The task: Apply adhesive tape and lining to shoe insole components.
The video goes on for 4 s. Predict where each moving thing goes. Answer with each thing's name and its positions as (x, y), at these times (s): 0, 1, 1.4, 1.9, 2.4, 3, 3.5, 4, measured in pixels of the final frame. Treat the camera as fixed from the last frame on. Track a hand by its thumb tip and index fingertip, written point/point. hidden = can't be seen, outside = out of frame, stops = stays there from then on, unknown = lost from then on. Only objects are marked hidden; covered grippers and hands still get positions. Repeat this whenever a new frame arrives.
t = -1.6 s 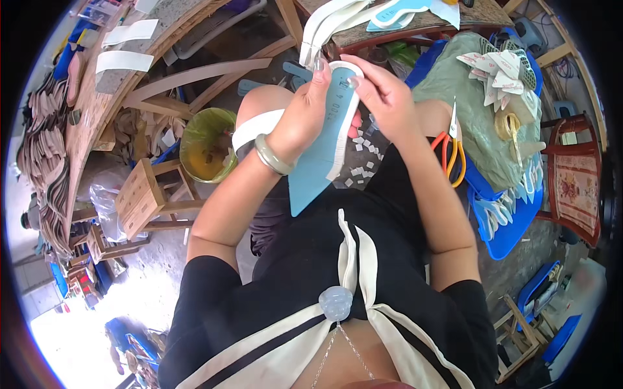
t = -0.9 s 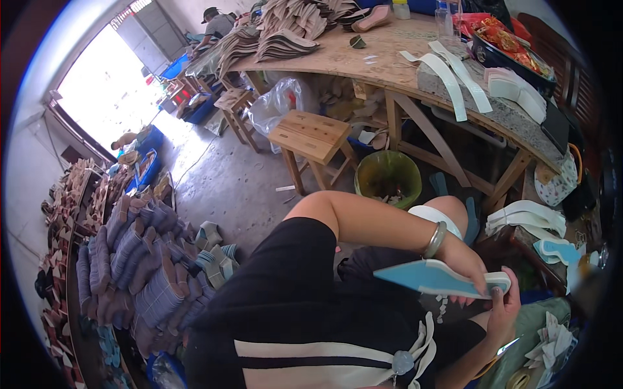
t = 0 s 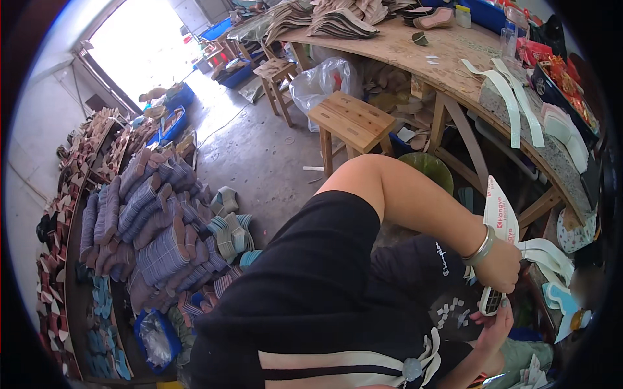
blue insole with white edging: (500, 238) (519, 286) (533, 277) (504, 288) (562, 299) (559, 307) (567, 300) (561, 295)
left hand: (490, 285)/(499, 281) (500, 298)/(518, 271) (513, 296)/(529, 268) (536, 253)/(538, 260) (514, 269)/(520, 250) (532, 298)/(549, 279) (552, 297)/(558, 277) (563, 283)/(568, 263)
right hand: (506, 301)/(497, 291) (534, 291)/(538, 276) (522, 278)/(546, 268) (466, 321)/(467, 308) (543, 336)/(550, 327) (546, 363)/(555, 356) outside/(496, 386) (490, 383)/(500, 380)

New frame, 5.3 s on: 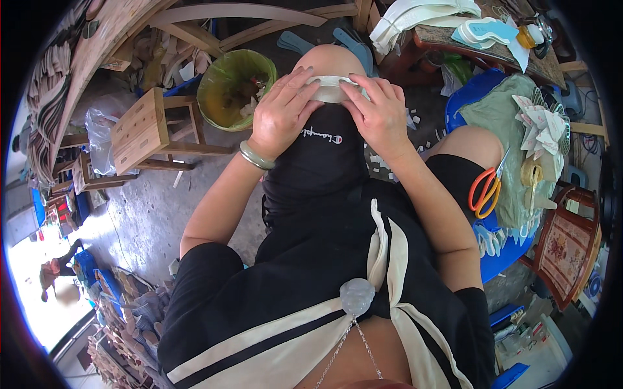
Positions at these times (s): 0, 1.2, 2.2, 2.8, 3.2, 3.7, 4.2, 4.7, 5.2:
blue pointed insole: hidden hidden (582, 176) (422, 101) (391, 85) (407, 88) (413, 91) (407, 80) (391, 74)
white edging strip: (331, 88) (413, 138) (426, 92) (439, 129) (425, 113) (420, 109) (414, 113) (404, 73) (387, 82)
left hand: (315, 103)/(315, 84) (436, 148)/(447, 118) (468, 150)/(455, 81) (426, 129)/(428, 101) (375, 63)/(396, 69) (396, 75)/(409, 72) (407, 90)/(413, 82) (421, 77)/(430, 44) (386, 58)/(419, 63)
right hand: (351, 102)/(346, 86) (543, 129)/(563, 131) unknown

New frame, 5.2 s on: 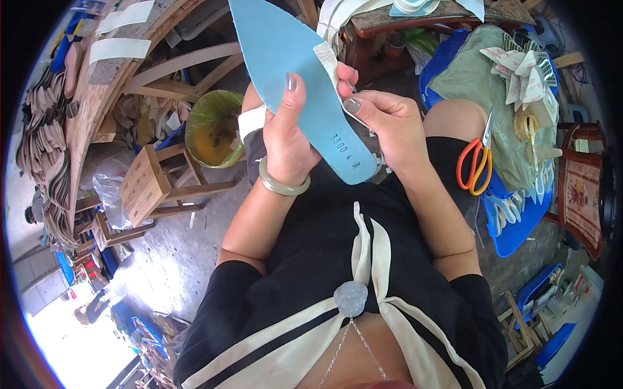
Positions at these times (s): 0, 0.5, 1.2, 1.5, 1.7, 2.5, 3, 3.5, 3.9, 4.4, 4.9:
blue pointed insole: (302, 88) (323, 90) (319, 89) (331, 67) (366, 58) (332, 69) (278, 49) (260, 39) (247, 44) (247, 52) (247, 40)
white edging strip: (336, 86) (352, 87) (341, 121) (358, 135) (365, 141) (350, 154) (340, 97) (344, 73) (351, 88) (359, 110) (349, 93)
left hand: (285, 77)/(332, 63) (329, 80)/(350, 59) (284, 104)/(332, 71) (342, 106)/(348, 98) (345, 127)/(337, 81) (344, 130)/(341, 88) (313, 93)/(316, 70) (293, 73)/(303, 61) (289, 86)/(299, 65) (287, 89)/(298, 66) (292, 89)/(303, 60)
right hand: (349, 103)/(339, 99) (348, 107)/(347, 101) (331, 77)/(334, 93) (346, 74)/(344, 79) (390, 73)/(382, 66) (392, 70)/(371, 59) (353, 92)/(344, 89) (351, 76)/(345, 71) (361, 92)/(352, 76) (348, 106)/(340, 93) (356, 99)/(352, 91)

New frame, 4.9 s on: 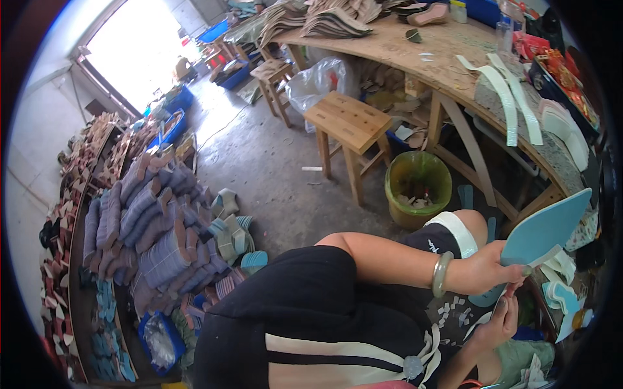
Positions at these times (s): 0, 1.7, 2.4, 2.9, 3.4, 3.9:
blue pointed insole: (537, 238) (508, 242) (517, 249) (508, 235) (483, 288) (480, 316)
white edging strip: (504, 292) (487, 290) (492, 305) (489, 299) (481, 319) (489, 326)
left hand: (522, 273)/(530, 268) (511, 268)/(510, 273) (518, 269)/(511, 274) (505, 237)/(504, 266) (448, 311)/(470, 298) (464, 312)/(464, 301)
right hand: (504, 297)/(504, 292) (480, 305)/(490, 298) (500, 316)/(503, 305) (474, 314)/(490, 308) (477, 327)/(486, 325) (502, 332)/(509, 318)

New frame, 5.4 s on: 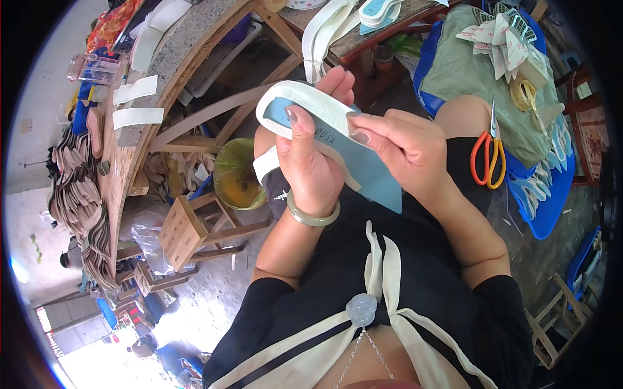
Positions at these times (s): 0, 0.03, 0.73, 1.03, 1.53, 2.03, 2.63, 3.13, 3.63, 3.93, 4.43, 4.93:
blue pointed insole: (333, 144) (333, 145) (331, 155) (328, 156) (330, 145) (322, 147) (330, 121) (384, 114) (337, 119) (353, 120) (327, 182) (322, 138)
white edging strip: (307, 97) (307, 98) (271, 104) (267, 107) (284, 105) (267, 108) (284, 86) (374, 99) (303, 81) (319, 81) (311, 207) (292, 114)
orange-handled scissors: (489, 153) (489, 153) (489, 153) (489, 153) (489, 153) (489, 153) (489, 153) (489, 153) (485, 151) (493, 153) (417, 187) (425, 188)
left hand: (291, 108)/(324, 75) (287, 110)/(322, 74) (301, 115)/(276, 84) (283, 122)/(273, 90) (345, 129)/(351, 119) (318, 123)/(333, 115) (356, 134)/(353, 123) (395, 153)/(396, 132) (360, 116)/(361, 101) (371, 110)/(375, 98) (371, 130)/(358, 118) (369, 135)/(368, 127)
right hand: (361, 133)/(356, 115) (359, 136)/(355, 120) (365, 142)/(355, 130) (365, 144)/(356, 135) (382, 125)/(371, 124) (377, 136)/(367, 131) (374, 127)/(373, 130) (416, 127)/(398, 113) (491, 157)/(503, 137) (485, 165)/(496, 140) (401, 231)/(410, 165) (413, 212)/(419, 164)

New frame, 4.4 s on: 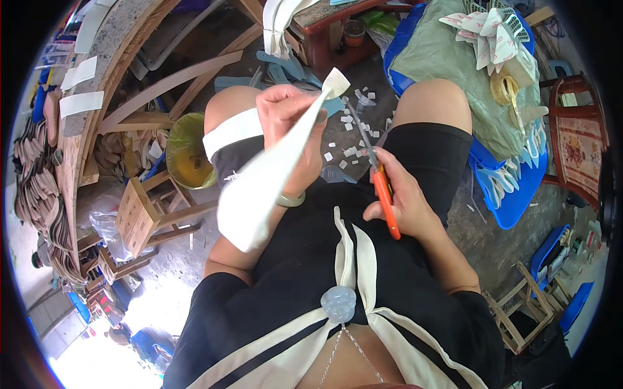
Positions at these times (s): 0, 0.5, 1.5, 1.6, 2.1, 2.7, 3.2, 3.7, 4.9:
blue pointed insole: (273, 170) (271, 118) (333, 108) (335, 108) (330, 120) (342, 126) (341, 117) (307, 154) (306, 136)
white edging strip: (255, 199) (239, 90) (312, 47) (317, 45) (328, 43) (359, 57) (370, 38) (383, 116) (306, 54)
orange-handled scissors: (378, 175) (387, 176) (471, 140) (471, 140) (465, 134) (452, 131) (456, 137) stops
left hand: (327, 111)/(314, 96) (326, 115)/(325, 106) (356, 112)/(361, 108) (359, 117)/(358, 107) (342, 87)/(351, 86) (365, 118)/(365, 102) (359, 56)/(375, 75) (374, 123)/(361, 134) (285, 66)/(325, 91)
right hand: (358, 223)/(372, 149) (372, 200)/(382, 149) (374, 126)/(362, 139) (372, 130)/(359, 142) (468, 137)/(481, 122) (461, 127)/(469, 112) (385, 55)/(377, 38) (383, 77)/(366, 74) (335, 65)/(314, 41)

